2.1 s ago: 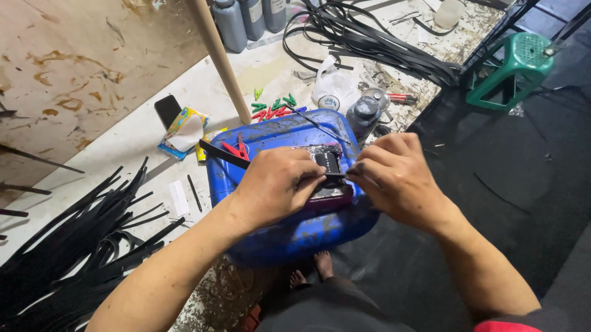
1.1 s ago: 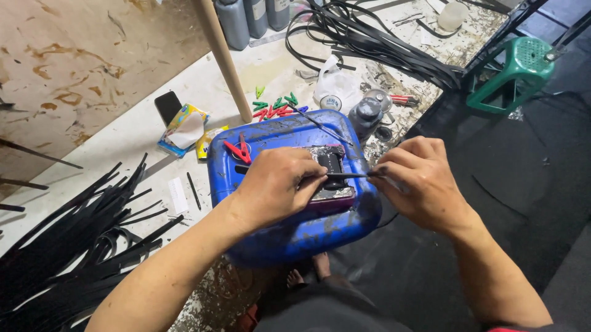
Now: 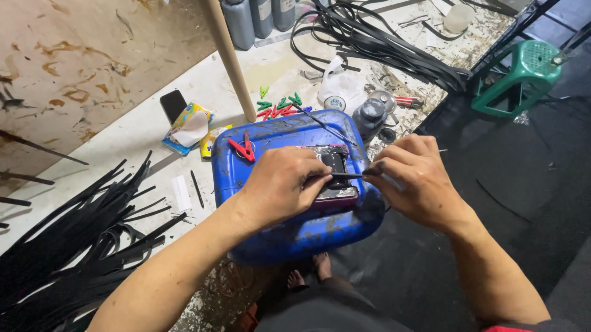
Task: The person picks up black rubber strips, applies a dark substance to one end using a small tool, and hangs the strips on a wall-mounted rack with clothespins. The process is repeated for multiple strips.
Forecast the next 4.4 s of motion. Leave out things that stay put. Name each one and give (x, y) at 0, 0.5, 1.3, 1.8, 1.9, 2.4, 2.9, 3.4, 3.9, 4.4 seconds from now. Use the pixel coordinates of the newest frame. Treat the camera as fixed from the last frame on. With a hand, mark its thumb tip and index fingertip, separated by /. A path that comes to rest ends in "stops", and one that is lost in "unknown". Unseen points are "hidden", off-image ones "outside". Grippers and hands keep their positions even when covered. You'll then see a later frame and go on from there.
black rubber strip: (349, 175) (348, 175) (371, 176) (371, 173) (368, 171) (363, 172) (356, 172) (355, 174) (403, 194) (381, 221)
left hand: (326, 176)/(325, 179) (332, 175)/(324, 179) (346, 174)/(344, 177) (350, 176)/(347, 175) (348, 178)/(348, 176) (346, 178)/(351, 177) (349, 175)/(349, 175) (350, 176)/(348, 178) (310, 230)/(304, 219) (315, 246)/(307, 239)
right hand: (361, 175)/(370, 175) (364, 172)/(369, 173) (386, 173)/(398, 175) (397, 163)/(407, 175) (396, 164)/(402, 174) (385, 163)/(393, 175) (381, 158)/(384, 175) (380, 164)/(381, 178) (411, 190)/(424, 202) (387, 229)/(398, 233)

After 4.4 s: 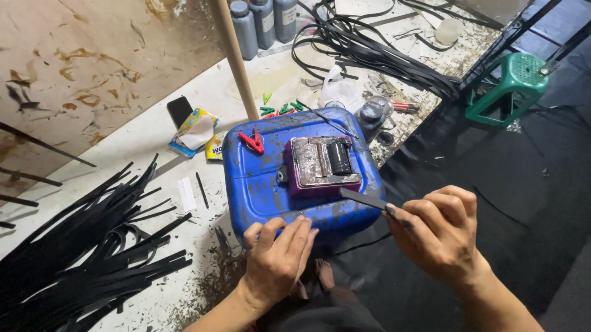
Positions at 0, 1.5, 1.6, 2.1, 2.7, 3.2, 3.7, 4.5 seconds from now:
black rubber strip: (379, 203) outside outside outside outside outside outside outside
left hand: (317, 231)/(310, 223) outside outside outside outside outside outside outside
right hand: (385, 210)/(395, 213) outside outside outside outside outside outside outside

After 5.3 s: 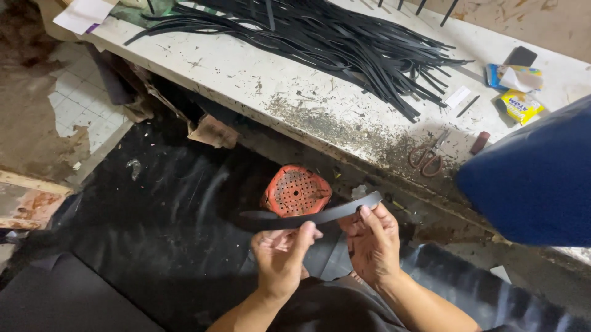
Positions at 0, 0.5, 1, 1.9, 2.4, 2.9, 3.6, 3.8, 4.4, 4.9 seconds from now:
black rubber strip: (312, 219) (303, 224) (301, 217) (287, 220) (295, 216) (291, 194) (241, 192) (240, 171) (251, 104) (249, 68)
left hand: (313, 227)/(315, 242) (296, 233)/(303, 238) (293, 227)/(302, 237) (276, 232)/(290, 244) (273, 234)/(284, 243) (250, 243)/(256, 245) (232, 213)/(238, 214) (228, 194)/(235, 198) (226, 135)/(239, 153) (223, 106)/(232, 114)
right hand: (360, 211)/(359, 218) (346, 214)/(345, 219) (334, 209)/(336, 217) (325, 204)/(326, 211) (316, 209)/(316, 214) (337, 168)/(342, 171) (278, 165)/(285, 173) (277, 144)/(285, 148) (288, 86)/(299, 70) (286, 48)/(302, 38)

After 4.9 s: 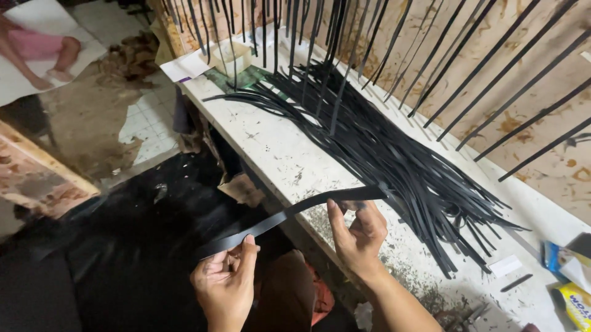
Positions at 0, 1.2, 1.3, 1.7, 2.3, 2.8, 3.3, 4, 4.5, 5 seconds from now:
black rubber strip: (290, 211) hidden outside outside hidden hidden hidden outside outside outside
right hand: (333, 203)/(353, 209) outside outside unknown

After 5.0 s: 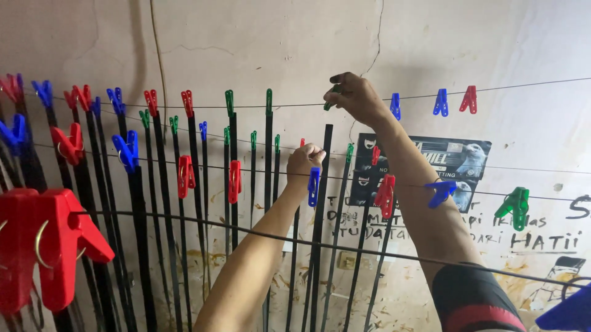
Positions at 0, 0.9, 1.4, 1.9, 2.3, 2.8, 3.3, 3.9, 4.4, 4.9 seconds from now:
black rubber strip: (318, 231) (317, 224) (313, 229) (309, 219) (313, 217) (313, 221) (301, 230) (298, 242) stops
green clothespin: (331, 99) (330, 101) (329, 103) (314, 105) (312, 107) (312, 104) (312, 104) (312, 104) hidden hidden
left hand: (325, 153)/(322, 155) (326, 141)/(324, 143) (323, 155)/(321, 148) (310, 211)/(305, 193) (314, 220)/(308, 197) (312, 230)/(308, 211) (313, 246)/(313, 234) outside outside outside
right hand: (324, 99)/(330, 81) (326, 87)/(330, 93) (325, 87)/(328, 88) (310, 90)/(312, 90) (308, 92)/(312, 94) (318, 96)/(318, 97) (330, 195)/(329, 185) (334, 331)/(331, 313) outside outside

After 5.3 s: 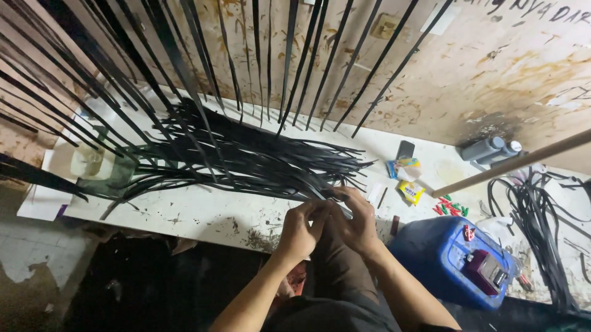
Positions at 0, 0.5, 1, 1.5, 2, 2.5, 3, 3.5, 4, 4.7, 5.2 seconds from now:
black rubber strip: hidden hidden hidden hidden hidden hidden (299, 185) (293, 177) (304, 190) (338, 220) (359, 229)
left hand: (328, 207)/(333, 206) (305, 215)/(307, 209) (325, 247)/(322, 253) (332, 277)/(334, 279) (337, 280)/(337, 283) (330, 278)/(331, 281) (330, 240)/(329, 240) (330, 228)/(327, 227) (335, 226)/(332, 226) (345, 223)/(346, 224) (366, 238)/(366, 232)
right hand: (329, 203)/(326, 196) (304, 207)/(302, 204) (324, 249)/(329, 250) (340, 270)/(342, 273) (334, 267)/(335, 268) (326, 261)/(326, 261) (319, 196)/(318, 194) (314, 190)/(317, 186) (323, 206)/(325, 201) (368, 243)/(371, 237) (388, 257)/(391, 253)

